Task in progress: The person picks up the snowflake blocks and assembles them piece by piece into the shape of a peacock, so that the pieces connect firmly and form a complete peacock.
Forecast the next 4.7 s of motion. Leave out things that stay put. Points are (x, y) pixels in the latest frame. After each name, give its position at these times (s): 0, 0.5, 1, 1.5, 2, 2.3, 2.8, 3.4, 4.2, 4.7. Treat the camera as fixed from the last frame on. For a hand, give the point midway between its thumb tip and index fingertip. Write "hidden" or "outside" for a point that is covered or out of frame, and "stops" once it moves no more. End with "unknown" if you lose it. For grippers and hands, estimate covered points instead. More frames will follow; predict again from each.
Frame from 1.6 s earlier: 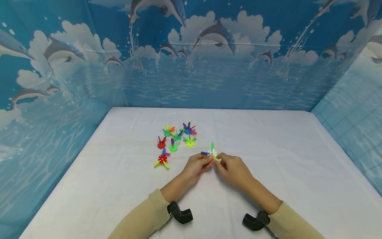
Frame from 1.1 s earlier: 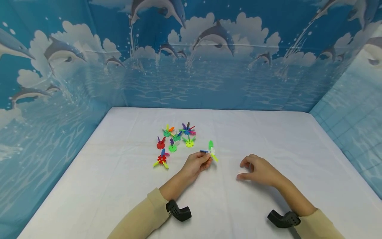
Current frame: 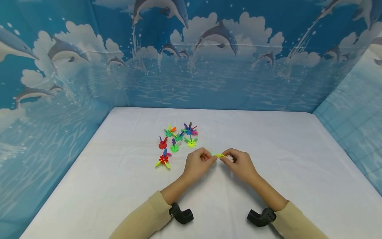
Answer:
white snowflake cluster with blue, green and yellow arms: (217, 156) (216, 163) (216, 164) (218, 166) (217, 167) (218, 167) (215, 166) (192, 163) (189, 165) (189, 165)
single white snowflake disc: (230, 158) (225, 157) (223, 159) (223, 161) (222, 164) (221, 164) (221, 161) (207, 160) (190, 159) (190, 159)
left hand: (222, 159) (220, 158) (221, 159) (223, 160) (222, 162) (223, 164) (220, 160) (197, 151) (188, 141) (189, 125)
right hand: (226, 157) (228, 152) (228, 154) (228, 155) (227, 156) (227, 157) (227, 155) (225, 159) (224, 160) (210, 137)

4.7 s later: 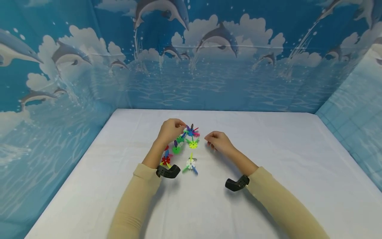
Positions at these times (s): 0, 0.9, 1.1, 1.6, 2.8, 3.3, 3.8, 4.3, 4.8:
blue snowflake cluster with multicolored fan: (192, 132) (192, 132) (187, 132) (186, 132) (197, 146) (201, 154) (202, 163) (200, 161) (205, 164)
yellow snowflake cluster with green arms: (193, 144) (193, 144) (193, 144) (193, 144) (193, 144) (193, 144) (193, 144) (192, 144) (209, 146)
left hand: (191, 127) (184, 136) (185, 136) (187, 124) (193, 136) (205, 155) (206, 164) (205, 164) (211, 166)
right hand: (212, 138) (200, 131) (201, 131) (202, 129) (211, 142) (216, 151) (212, 146) (201, 146) (217, 148)

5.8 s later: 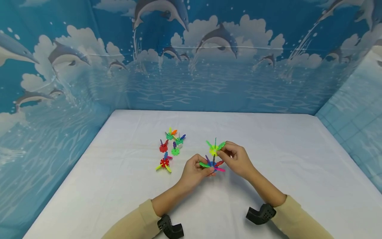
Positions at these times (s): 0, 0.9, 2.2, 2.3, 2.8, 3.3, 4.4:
blue snowflake cluster with multicolored fan: (213, 166) (210, 163) (224, 155) (223, 155) (223, 156) (222, 155) (220, 158)
yellow snowflake cluster with green arms: (215, 149) (213, 147) (224, 141) (223, 142) stops
green snowflake cluster with orange and yellow arms: (171, 135) (171, 135) (171, 135) (171, 135) (172, 135) (175, 121) (209, 144)
left hand: (217, 167) (213, 163) (178, 130) (170, 128) (170, 133) (177, 119) (213, 143)
right hand: (224, 155) (223, 153) (230, 160) (230, 160) (230, 161) (229, 161) (226, 162)

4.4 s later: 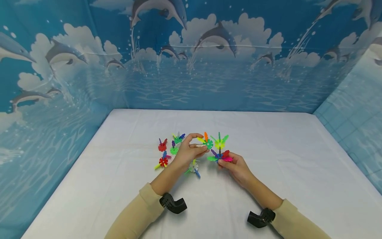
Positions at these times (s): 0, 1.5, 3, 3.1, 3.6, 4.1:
blue snowflake cluster with multicolored fan: (219, 157) (221, 160) (221, 158) (220, 158) (220, 159) (217, 165)
yellow snowflake cluster with green arms: (220, 143) (219, 146) (220, 143) (220, 144) (219, 144) (213, 151)
green snowflake cluster with orange and yellow arms: (208, 143) (209, 150) (210, 148) (210, 148) (209, 149) (203, 159)
green snowflake cluster with blue, white and yellow arms: (179, 139) (179, 139) (179, 139) (180, 139) (186, 130) (205, 135)
left hand: (211, 142) (215, 153) (180, 137) (181, 137) (188, 127) (209, 135)
right hand: (224, 161) (228, 164) (226, 162) (226, 162) (226, 162) (223, 170)

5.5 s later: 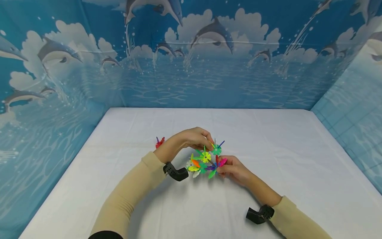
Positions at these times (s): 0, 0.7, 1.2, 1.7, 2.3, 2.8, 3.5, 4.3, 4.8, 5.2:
blue snowflake cluster with multicolored fan: (216, 167) (220, 165) (221, 163) (220, 165) (219, 164) (218, 163) (224, 151) stops
yellow snowflake cluster with green arms: (205, 157) (211, 154) (211, 152) (211, 154) (210, 153) (209, 152) (224, 137) stops
green snowflake cluster with orange and yellow arms: (199, 166) (204, 167) (206, 164) (204, 164) (204, 163) (203, 161) (214, 140) stops
green snowflake cluster with blue, white and yellow arms: (217, 149) (224, 146) (223, 146) (224, 149) (224, 147) (224, 148) (236, 142) stops
red snowflake cluster with purple and red arms: (159, 143) (159, 143) (159, 143) (159, 143) (159, 143) (159, 143) (160, 144) (161, 144) (168, 133) (195, 146)
left hand: (219, 148) (225, 146) (225, 145) (224, 148) (227, 148) (227, 148) (183, 129) (164, 144) (175, 129) (199, 146)
right hand: (226, 170) (230, 167) (230, 166) (229, 167) (228, 167) (227, 166) (229, 154) stops

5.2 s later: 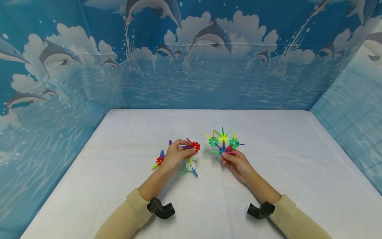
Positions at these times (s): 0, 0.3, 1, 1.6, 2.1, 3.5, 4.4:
red snowflake cluster with purple and red arms: (195, 146) (208, 151) (210, 149) (210, 148) (209, 147) (210, 152) (210, 153)
left hand: (198, 147) (213, 152) (215, 151) (214, 150) (214, 148) (214, 154) (215, 155)

